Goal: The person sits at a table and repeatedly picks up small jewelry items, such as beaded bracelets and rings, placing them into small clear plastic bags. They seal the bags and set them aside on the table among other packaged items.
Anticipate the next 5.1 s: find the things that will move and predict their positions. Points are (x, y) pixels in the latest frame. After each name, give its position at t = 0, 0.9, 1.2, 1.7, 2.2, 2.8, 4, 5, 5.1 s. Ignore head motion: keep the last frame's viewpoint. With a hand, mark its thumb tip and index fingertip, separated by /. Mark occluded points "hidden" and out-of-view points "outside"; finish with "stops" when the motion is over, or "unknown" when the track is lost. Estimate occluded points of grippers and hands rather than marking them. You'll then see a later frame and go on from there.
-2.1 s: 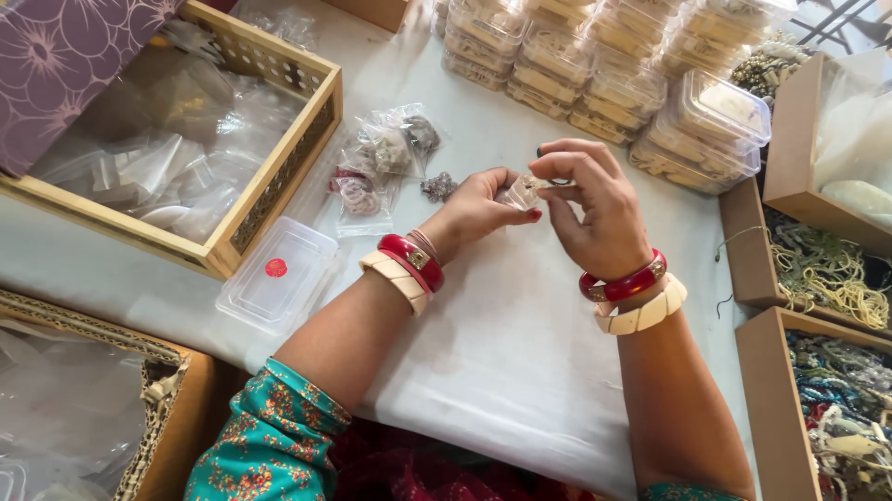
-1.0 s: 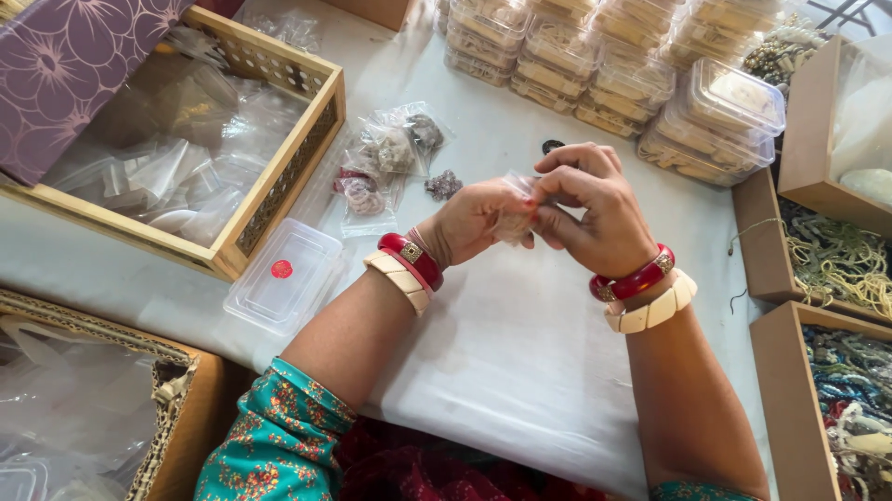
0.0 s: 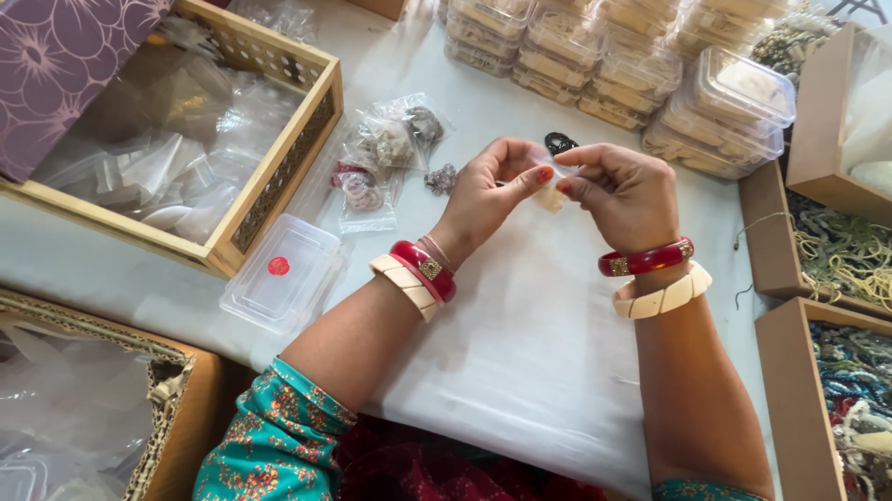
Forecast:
small clear bag of cream beads: (552, 186) (545, 199) (541, 199) (478, 194) (486, 177) (368, 130) (383, 143) stops
small clear zip bag: hidden hidden hidden hidden hidden hidden (332, 18) (544, 170) (544, 169)
left hand: (541, 168)/(540, 162) (554, 185)/(541, 175) (547, 206)/(531, 170) (435, 123)/(457, 117) (486, 180)/(483, 175) (368, 135)/(381, 129) (323, 34)/(311, 43) (553, 180)/(539, 176) (545, 176)/(528, 162)
right hand: (563, 177)/(563, 156) (567, 174)/(566, 174) (556, 179)/(557, 177) (578, 152)/(575, 149) (552, 187)/(554, 176) (551, 194)/(551, 183) (540, 217)/(531, 217) (570, 181)/(573, 177) (567, 177)/(568, 170)

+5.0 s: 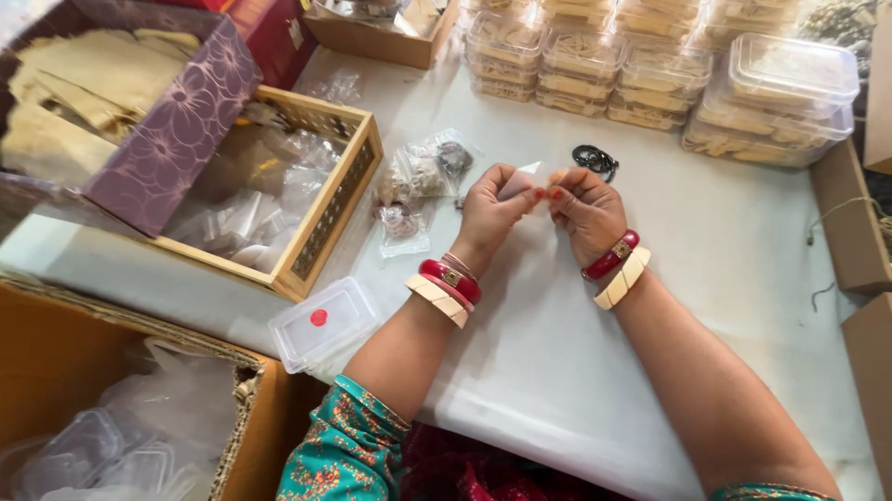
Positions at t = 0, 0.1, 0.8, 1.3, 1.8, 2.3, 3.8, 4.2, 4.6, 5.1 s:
small clear zip bag: (530, 181) (531, 180) (545, 200) (531, 200) (513, 207) (503, 210) (425, 145) (481, 164) (514, 189) (529, 214)
gray-purple beaded bracelet: (458, 202) (458, 202) (458, 202) (458, 202) (458, 202) (458, 202) (458, 202) (504, 212) (546, 221) (538, 210)
left hand: (539, 189)/(528, 187) (532, 186)/(514, 175) (549, 248)/(540, 178) (540, 222)/(528, 177) (518, 220)/(526, 185) (497, 202)/(505, 202) (428, 128)/(417, 106) (468, 156)/(475, 128) (520, 196)/(524, 169) (552, 241)/(549, 192)
right hand: (554, 188)/(558, 184) (554, 185)/(556, 178) (544, 188)/(557, 211) (551, 191)/(548, 189) (528, 218)/(523, 210) (510, 223)/(504, 221) (488, 224)/(487, 182) (494, 242)/(482, 231) (540, 224)/(532, 217) (538, 209)/(533, 193)

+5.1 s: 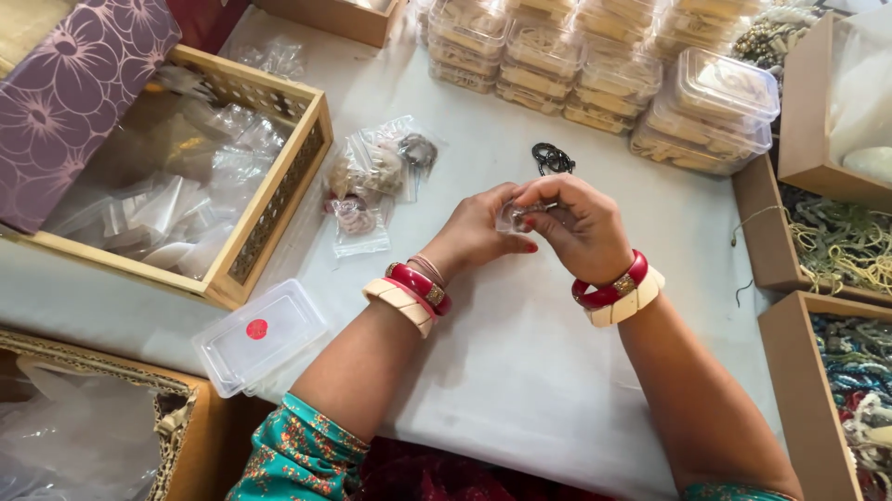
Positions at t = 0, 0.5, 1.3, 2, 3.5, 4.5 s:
gray-purple beaded bracelet: (521, 217) (549, 192) (521, 221) (521, 219) (510, 209) (516, 227)
left hand: (534, 250)/(531, 198) (534, 256)/(532, 208) (539, 248)/(528, 204) (534, 234)/(527, 178) (532, 218)/(521, 171) (524, 249)/(535, 190)
right hand: (529, 218)/(527, 202) (565, 188)/(570, 169) (528, 226)/(525, 208) (517, 239)/(535, 198) (528, 220)/(524, 201) (523, 229)/(518, 220)

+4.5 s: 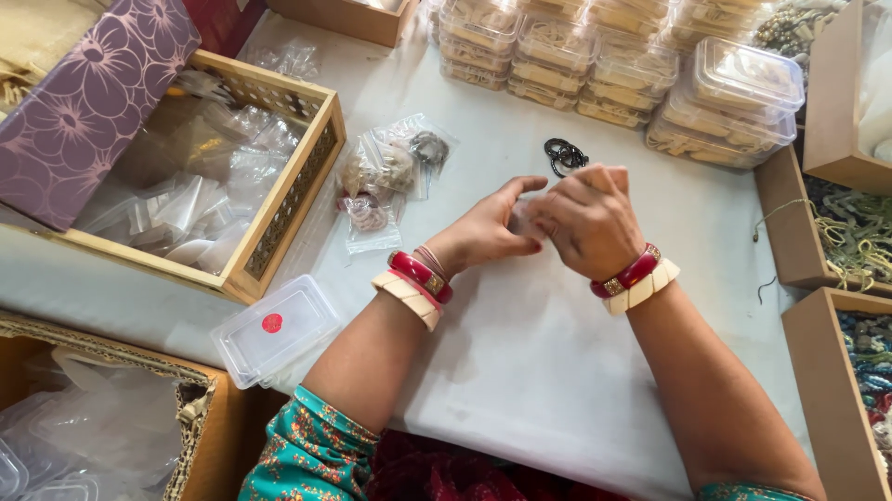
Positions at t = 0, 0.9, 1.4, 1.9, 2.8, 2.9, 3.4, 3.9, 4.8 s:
small clear zip bag: (525, 217) (523, 199) (530, 206) (520, 207) (507, 169) (479, 152) (424, 167) stops
gray-purple beaded bracelet: (527, 223) (517, 206) (523, 217) (514, 217) (488, 177) (469, 157) (430, 183) stops
left hand: (537, 245)/(549, 185) (538, 215)/(541, 196) (527, 188)/(526, 196) (524, 187)/(518, 192) (502, 176)/(500, 167) (474, 152)/(474, 140) (413, 115)/(407, 96) (257, 68)/(238, 54) (456, 164)/(460, 166)
right hand: (535, 225)/(529, 216) (544, 209)/(548, 190) (553, 197)/(553, 191) (539, 206)/(540, 201) (573, 170)/(561, 174) (566, 174)/(559, 176) (531, 217)/(528, 218) (516, 229)/(512, 226) (550, 203)/(534, 208)

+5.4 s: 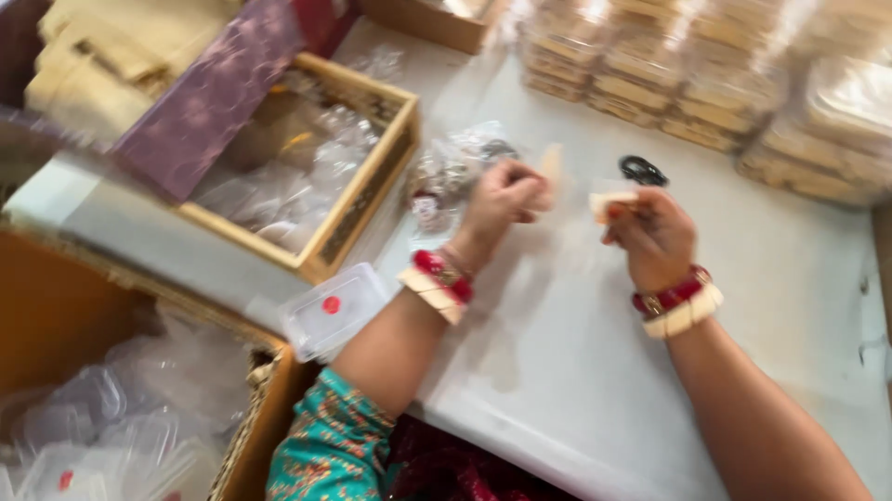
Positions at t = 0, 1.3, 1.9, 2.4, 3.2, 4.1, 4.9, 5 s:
small clear zip bag: (612, 205) (584, 228) (587, 229) (586, 234) (581, 236) (579, 237) (568, 222) (569, 226)
black beaded bracelets: (643, 171) (643, 171) (643, 171) (643, 171) (648, 193) (647, 223) (601, 221) (601, 227)
left hand: (536, 177)/(537, 178) (608, 211)/(585, 231) (592, 239)/(555, 236) (596, 262)/(596, 208) (591, 256)/(593, 216) (585, 259)/(589, 216) (583, 248)/(579, 202) (583, 250)/(583, 203)
right hand: (623, 212)/(624, 199) (586, 237)/(598, 208) (598, 231)/(595, 220) (602, 228)/(599, 221) (637, 216)/(655, 190) (639, 238)/(655, 240) (628, 210)/(621, 212) (622, 219)/(617, 221)

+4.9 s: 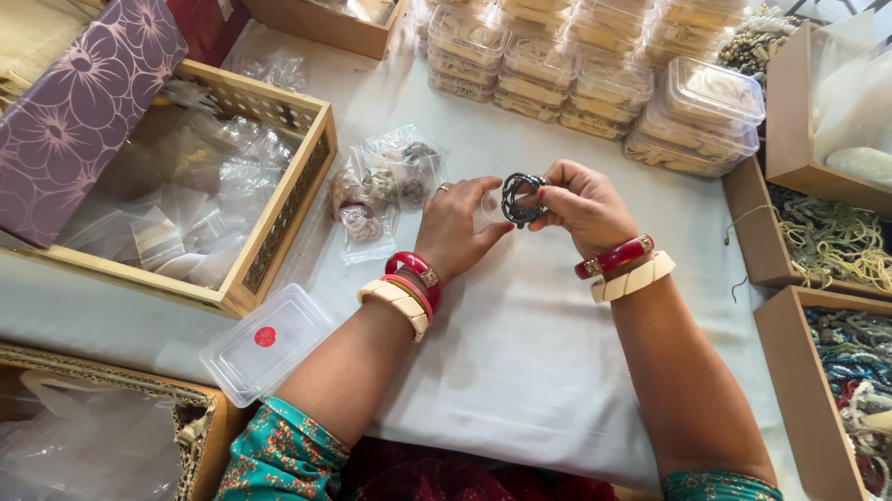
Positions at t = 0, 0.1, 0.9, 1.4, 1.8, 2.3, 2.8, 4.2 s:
small clear zip bag: (491, 205) (492, 208) (493, 215) (496, 216) (501, 213) (504, 215) (503, 222) (510, 223)
black beaded bracelets: (523, 199) (522, 206) (521, 209) (517, 214) (519, 214) (516, 218) (521, 231) (519, 236)
left hand: (508, 228)/(498, 183) (509, 231)/(502, 183) (503, 228)/(498, 190) (508, 234)/(503, 189) (508, 234)/(507, 189) (510, 237)/(507, 187) (513, 241)/(509, 181) (524, 243)/(496, 156)
right hand: (546, 185)/(539, 188) (540, 195)/(535, 198) (507, 211)/(500, 194) (508, 205)/(508, 194) (521, 209)/(516, 205) (519, 197)/(515, 182) (518, 217)/(516, 208) (514, 210)/(512, 200)

